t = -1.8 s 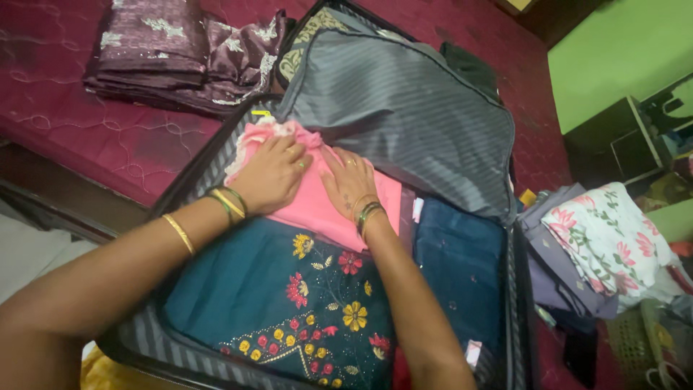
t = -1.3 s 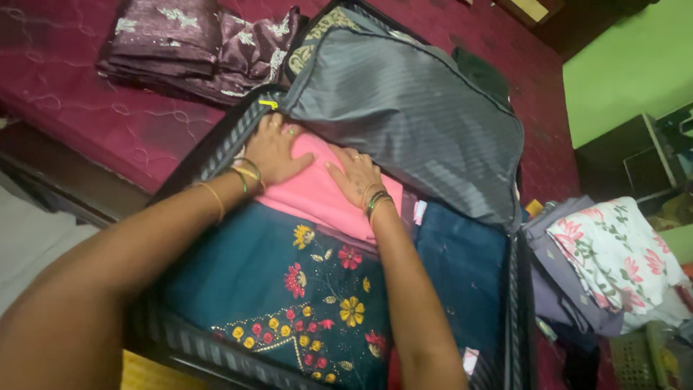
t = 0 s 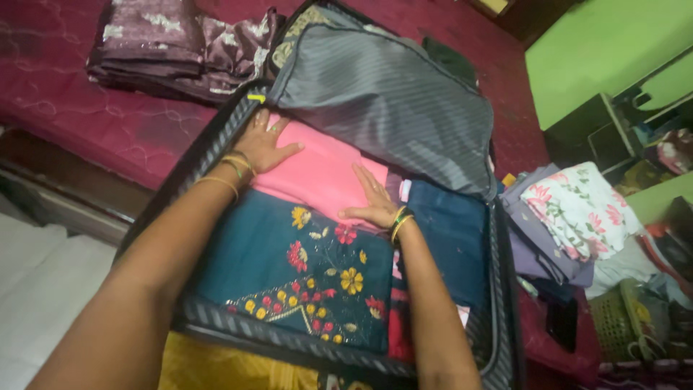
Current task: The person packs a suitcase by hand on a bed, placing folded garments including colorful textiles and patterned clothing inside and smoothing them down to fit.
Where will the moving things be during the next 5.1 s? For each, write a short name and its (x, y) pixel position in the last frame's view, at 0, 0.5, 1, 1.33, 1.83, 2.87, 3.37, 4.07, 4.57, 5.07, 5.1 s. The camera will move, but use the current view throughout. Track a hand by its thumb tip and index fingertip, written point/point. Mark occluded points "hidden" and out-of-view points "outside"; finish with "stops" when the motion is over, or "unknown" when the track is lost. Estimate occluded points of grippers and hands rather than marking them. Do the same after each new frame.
mauve satin garment with white floral embroidery: (184, 46) (184, 46) (184, 46) (184, 46) (184, 46) (198, 31) (300, 57) (408, 195) (372, 223) stops
folded pink garment: (316, 171) (315, 171) (316, 169) (317, 174) (271, 149) stops
left hand: (301, 150)/(285, 119) (301, 151)/(286, 121) (301, 150)/(285, 119) (304, 148)/(281, 118) (215, 93)/(220, 88) outside unknown
right hand: (342, 219)/(355, 167) (345, 210)/(357, 166) (339, 222)/(358, 165) (344, 222)/(360, 168) (239, 124)/(237, 95) (184, 126)/(189, 113) (149, 141)/(150, 95) (451, 192)/(451, 183) (491, 214)/(472, 210) (458, 240)/(455, 226) (456, 241)/(454, 228)

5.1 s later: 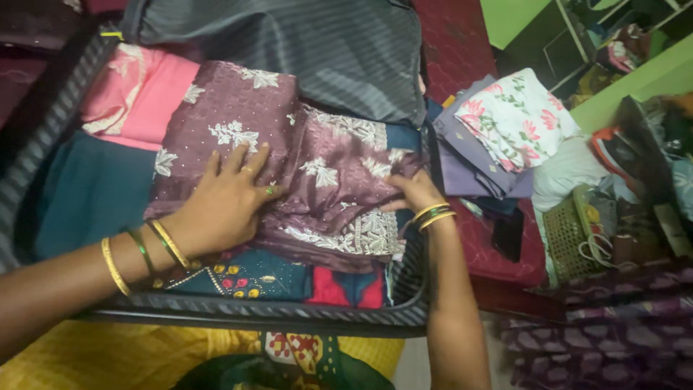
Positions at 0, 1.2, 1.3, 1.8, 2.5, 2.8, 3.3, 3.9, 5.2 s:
mauve satin garment with white floral embroidery: (286, 171) (228, 168) (231, 164) (228, 165) (221, 164) (219, 163) (225, 160) (229, 161) (235, 176)
left hand: (249, 216)/(288, 180) (63, 120)/(69, 70) (72, 133)/(78, 82) (229, 138)/(237, 99) (234, 167)/(239, 113) (232, 167)/(238, 113) (237, 164)/(243, 112) (288, 167)/(296, 129) (102, 123)/(63, 123)
right hand: (388, 176)/(389, 162) (378, 173)/(386, 157) (370, 178)/(381, 162) (297, 151)/(293, 117) (355, 178)/(365, 151) (393, 164)/(406, 155) (392, 159)/(379, 171) (381, 175)/(374, 166) (373, 178)/(409, 133)

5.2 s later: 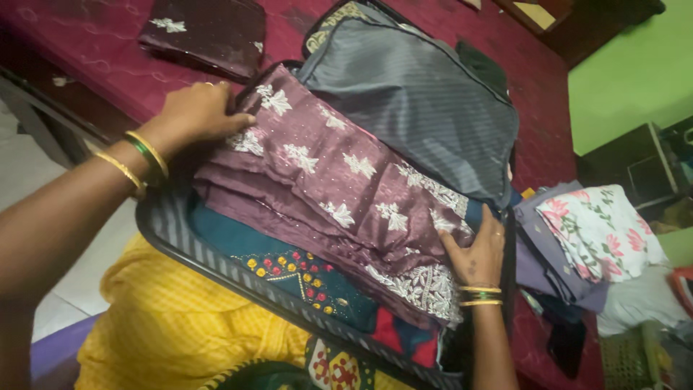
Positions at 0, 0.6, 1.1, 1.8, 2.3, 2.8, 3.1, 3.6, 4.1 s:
mauve satin garment with white floral embroidery: (330, 195) (333, 185) (387, 212) (367, 209) (364, 211) (355, 194) (350, 194) (390, 217) (398, 224)
left hand: (252, 127)/(224, 119) (273, 127)/(261, 117) (399, 196)/(387, 185) (353, 238)/(372, 216) (318, 166)/(311, 147) (319, 159)/(322, 142) (343, 165)/(338, 122) (432, 216)/(427, 179) (404, 202)/(399, 194)
right hand: (442, 234)/(487, 204) (329, 228)/(332, 191) (346, 242)/(338, 220) (391, 217)/(385, 208) (359, 210)/(374, 179) (353, 201)/(364, 175) (363, 188)/(348, 179) (440, 173)/(412, 176) (435, 228)/(436, 231)

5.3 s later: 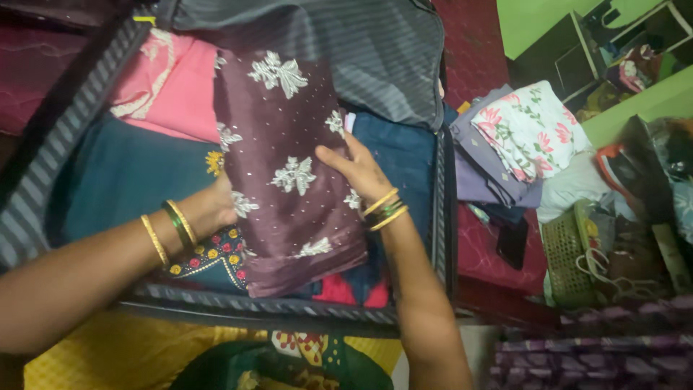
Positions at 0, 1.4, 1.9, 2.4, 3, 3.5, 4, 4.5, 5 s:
mauve satin garment with white floral embroidery: (287, 173) (365, 248) (388, 223) (361, 232) (356, 241) (357, 256) stops
left hand: (272, 144)/(304, 153) (322, 247)/(299, 206) (350, 254)/(364, 185) (344, 294)/(378, 228) (326, 299)/(362, 226) (279, 234)/(300, 195) outside outside outside
right hand: (320, 151)/(316, 128) (355, 229)/(331, 199) (432, 299)/(407, 210) (383, 248)/(385, 210) (401, 271)/(396, 199) (316, 231)/(290, 170) (85, 20)/outside (104, 20)/outside (95, 35)/(115, 25)

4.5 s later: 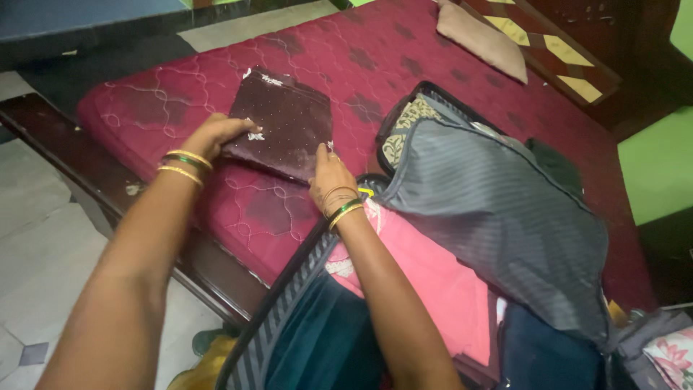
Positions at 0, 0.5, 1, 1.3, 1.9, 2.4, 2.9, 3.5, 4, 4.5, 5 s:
dark mauve garment with scalloped lace border: (278, 126) (244, 164) (240, 163) (236, 181) (141, 258) outside (536, 283) (413, 373) (403, 365) (396, 383) outside
left hand: (256, 128)/(251, 131) (195, 173)/(197, 171) (202, 177)/(204, 172) (207, 206)/(212, 206) (132, 275)/(151, 271) (322, 328)/(317, 340) (403, 234)/(398, 254) (380, 286)/(377, 266) (379, 299)/(385, 256) (376, 304)/(386, 309) (291, 387)/(309, 374)
right hand: (312, 179)/(324, 144) (298, 186)/(311, 177) (273, 174)/(274, 171) (271, 195)/(279, 191) (160, 236)/(140, 239) (586, 383)/(573, 369) (496, 331)/(504, 289) outside/(413, 366) outside/(476, 346) outside outside

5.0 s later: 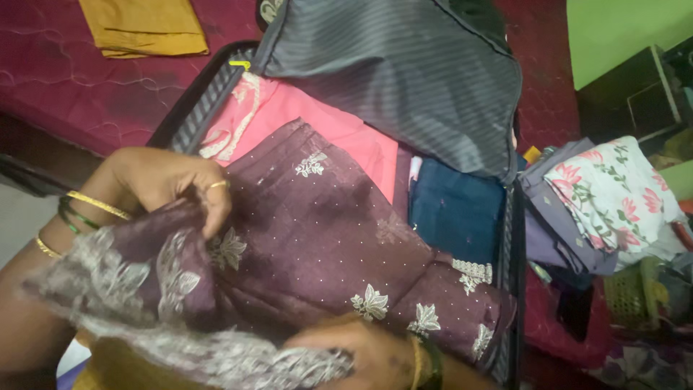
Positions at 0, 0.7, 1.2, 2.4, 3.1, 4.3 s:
dark mauve garment with scalloped lace border: (265, 255) (310, 238) (310, 236) (351, 225) (339, 206) (336, 201)
left hand: (175, 247)/(205, 239) (275, 165)/(278, 157) (262, 140)/(262, 125) (278, 186)/(287, 129) (257, 149)/(253, 138) (252, 161)/(239, 102)
right hand: outside/(286, 349) (390, 241)/(393, 210) (377, 241)/(365, 210) (459, 175)/(444, 150) (461, 225)/(479, 205) (444, 224)/(440, 212)

